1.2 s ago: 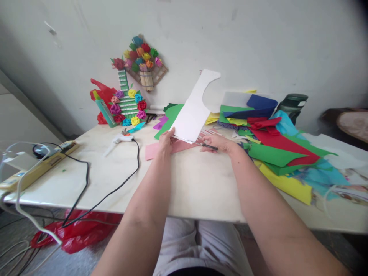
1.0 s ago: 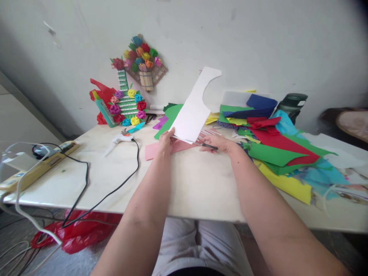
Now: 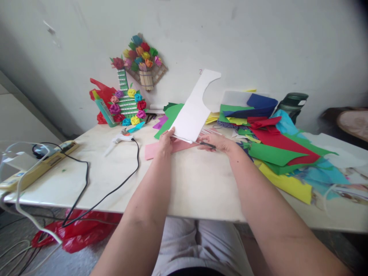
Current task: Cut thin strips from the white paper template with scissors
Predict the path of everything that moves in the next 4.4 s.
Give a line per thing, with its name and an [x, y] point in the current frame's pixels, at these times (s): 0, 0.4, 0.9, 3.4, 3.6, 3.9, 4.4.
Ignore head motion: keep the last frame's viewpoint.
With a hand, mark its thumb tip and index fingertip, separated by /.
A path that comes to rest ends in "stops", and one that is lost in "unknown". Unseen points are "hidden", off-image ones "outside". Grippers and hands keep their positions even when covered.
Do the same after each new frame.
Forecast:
white paper template: [193, 113] [193, 114] [193, 114] hidden [191, 114] [185, 107] [172, 106]
thin white paper strips: hidden hidden hidden hidden [183, 142] [187, 151] [187, 151]

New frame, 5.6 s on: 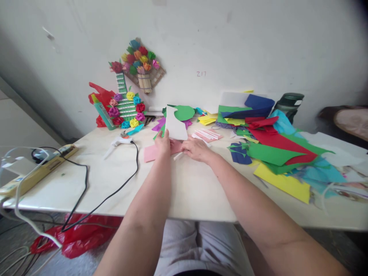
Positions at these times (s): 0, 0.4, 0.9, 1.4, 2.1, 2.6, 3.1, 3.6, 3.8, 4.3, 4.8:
thin white paper strips: [179, 154] [184, 142] [191, 141] [189, 138] [184, 136] stops
left hand: [167, 129]/[164, 129] [173, 123]/[178, 133] [181, 129]/[179, 136] [181, 128]/[180, 133] [177, 126]/[177, 133] [182, 129]/[182, 134] [179, 127]/[181, 132] [176, 126]/[179, 128] [175, 126]/[177, 128] [175, 127]/[175, 129] [180, 129]/[180, 130]
right hand: [185, 151]/[182, 152] [187, 142]/[187, 137] [192, 132]/[190, 139] [189, 137]/[189, 141] [187, 141]/[190, 146] [187, 139]/[186, 144] [186, 138]/[186, 145] [187, 140]/[186, 146] [187, 140]/[186, 146] [184, 142]/[185, 146] [185, 140]/[183, 145]

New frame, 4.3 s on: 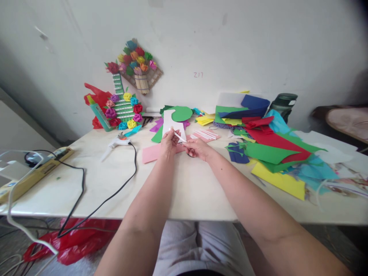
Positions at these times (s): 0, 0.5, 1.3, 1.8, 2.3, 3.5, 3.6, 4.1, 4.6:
black-handled scissors: [190, 152] [190, 152] [190, 152] [190, 152] [190, 152] [194, 133] [192, 132] [186, 135] [186, 136]
left hand: [173, 127]/[173, 130] [178, 129]/[178, 131] [178, 128]/[179, 132] [176, 128]/[177, 132] [177, 129]/[177, 132] [181, 130]/[179, 131] [182, 131]/[181, 131] [185, 132]/[183, 130] [186, 133]/[182, 129]
right hand: [183, 143]/[184, 147] [183, 141]/[182, 145] [184, 140]/[183, 144] [189, 138]/[188, 143] [209, 133]/[205, 130] [192, 136]/[194, 130] [189, 135]/[190, 132] [182, 141]/[186, 141] [185, 141]/[186, 141]

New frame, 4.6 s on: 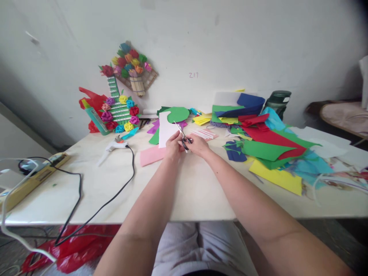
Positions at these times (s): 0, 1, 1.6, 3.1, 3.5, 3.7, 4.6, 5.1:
black-handled scissors: [183, 136] [184, 138] [184, 139] [199, 134] [192, 138] [191, 138] [189, 144] [188, 144]
thin white paper strips: [183, 141] [184, 141] [183, 142] [191, 139] [175, 130] [174, 130] stops
left hand: [183, 134]/[180, 130] [184, 133]/[180, 129] [181, 132]/[180, 130] [194, 140]/[192, 136] [183, 132]/[181, 137] [180, 132]/[179, 136] [175, 133]/[177, 134] [175, 134]/[176, 134]
right hand: [182, 142]/[184, 141] [182, 142]/[184, 141] [180, 142]/[181, 142] [195, 136]/[195, 132] [187, 137]/[188, 139] [185, 140]/[187, 142] [185, 148]/[188, 147] [186, 149]/[188, 148]

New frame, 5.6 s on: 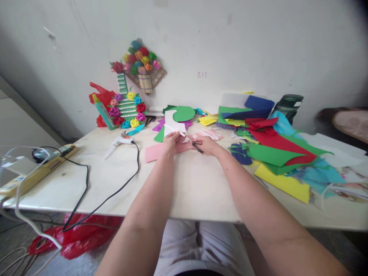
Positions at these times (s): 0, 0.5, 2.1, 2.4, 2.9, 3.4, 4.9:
left hand: [180, 132]/[179, 133] [177, 131]/[178, 132] [176, 130]/[177, 132] [175, 130]/[175, 131] [173, 129]/[173, 130] [173, 128]/[172, 130] [190, 131]/[188, 138]
right hand: [190, 147]/[191, 147] [189, 146]/[195, 149] [189, 148]/[191, 149] [191, 147]/[189, 147] [191, 147]/[189, 146] [192, 147]/[192, 147] [202, 131]/[196, 142]

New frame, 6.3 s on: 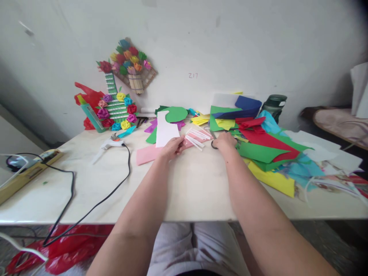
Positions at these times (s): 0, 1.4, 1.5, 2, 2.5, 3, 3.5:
thin white paper strips: [181, 143] [185, 136] [186, 136] [187, 134] [191, 128] [198, 134] [198, 135]
left hand: [186, 134]/[184, 144] [179, 131]/[181, 136] [180, 133]/[180, 136] [177, 129]/[178, 133] [177, 129]/[176, 130] [180, 133]/[180, 138] [181, 135]/[181, 139]
right hand: [215, 140]/[220, 137] [193, 132]/[195, 134] [193, 132]/[195, 134] [191, 135]/[197, 139] [199, 133]/[199, 137] [201, 140]/[201, 137] [203, 141]/[203, 140]

